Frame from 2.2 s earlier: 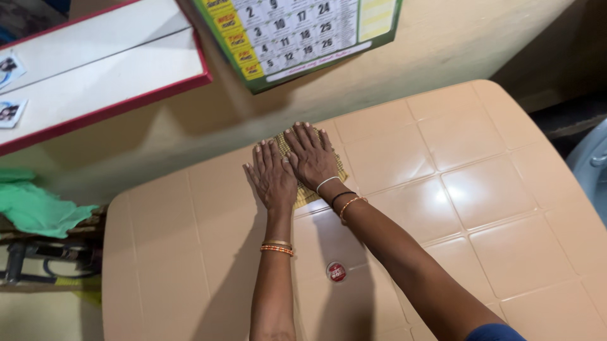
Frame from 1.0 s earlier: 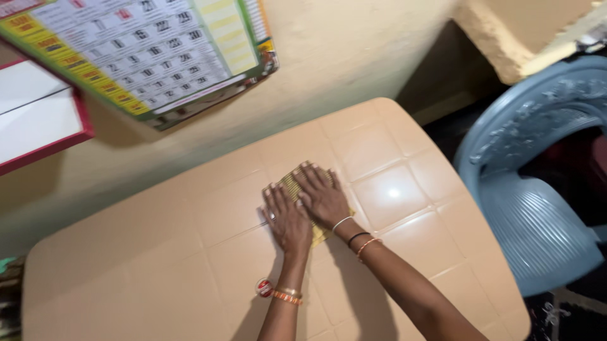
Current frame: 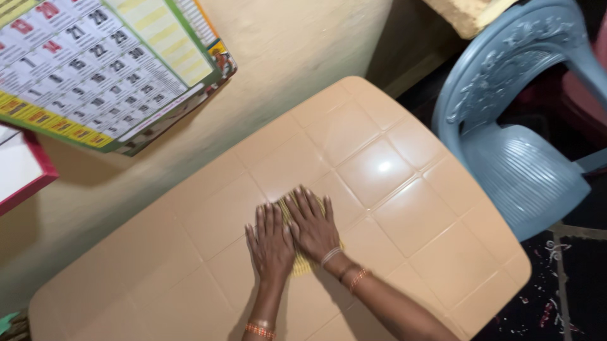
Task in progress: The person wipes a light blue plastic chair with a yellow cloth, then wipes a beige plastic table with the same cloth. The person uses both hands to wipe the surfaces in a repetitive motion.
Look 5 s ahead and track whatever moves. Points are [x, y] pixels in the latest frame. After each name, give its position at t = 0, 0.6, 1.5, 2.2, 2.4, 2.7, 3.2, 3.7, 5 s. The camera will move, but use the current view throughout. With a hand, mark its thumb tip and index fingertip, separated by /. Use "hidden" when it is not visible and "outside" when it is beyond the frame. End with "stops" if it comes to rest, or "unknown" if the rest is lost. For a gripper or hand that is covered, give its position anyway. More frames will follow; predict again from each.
yellow checked cloth: [300, 233] [298, 273] [286, 245] [311, 279] [306, 264] [287, 220] [249, 222] [180, 253] outside
left hand: [287, 227]/[275, 205] [293, 267]/[280, 245] [284, 252]/[272, 232] [308, 284]/[301, 259] [302, 275]/[297, 248] [286, 234]/[277, 212] [250, 237]/[234, 220] [192, 265]/[167, 257] outside/[244, 336]
right hand: [290, 223]/[289, 195] [300, 270]/[297, 242] [289, 254]/[287, 228] [312, 286]/[312, 260] [308, 279]/[310, 252] [291, 229]/[289, 204] [252, 229]/[248, 203] [185, 259]/[169, 240] outside/[248, 333]

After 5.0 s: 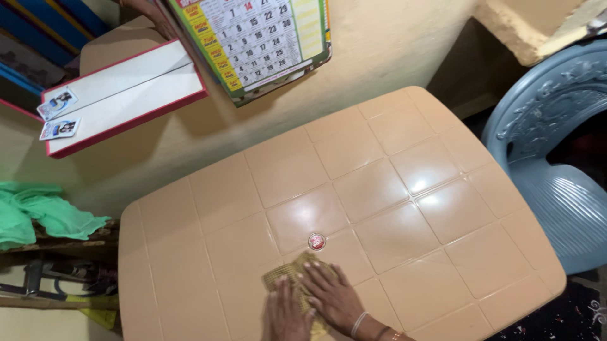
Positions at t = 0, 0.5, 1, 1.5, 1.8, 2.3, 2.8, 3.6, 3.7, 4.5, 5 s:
yellow checked cloth: [301, 292] [384, 272] [284, 331] [379, 302] [378, 304] [278, 296] [287, 192] [383, 269] [375, 287] [416, 301] [443, 273]
left hand: [316, 306]/[292, 282] [403, 293]/[375, 252] [284, 340]/[273, 320] [396, 329]/[366, 287] [384, 322]/[364, 286] [286, 315]/[259, 289] [266, 257]/[245, 247] [278, 263]/[263, 248] [320, 282]/[316, 265] [439, 318]/[427, 280] [339, 328]/[334, 301]
right hand: [310, 299]/[300, 273] [385, 278]/[381, 246] outside/[271, 322] [376, 314]/[371, 282] [373, 322]/[368, 287] [270, 316]/[257, 288] [279, 190]/[277, 171] [376, 266]/[394, 243] [364, 286]/[384, 263] [412, 309]/[424, 279] [431, 282]/[443, 259]

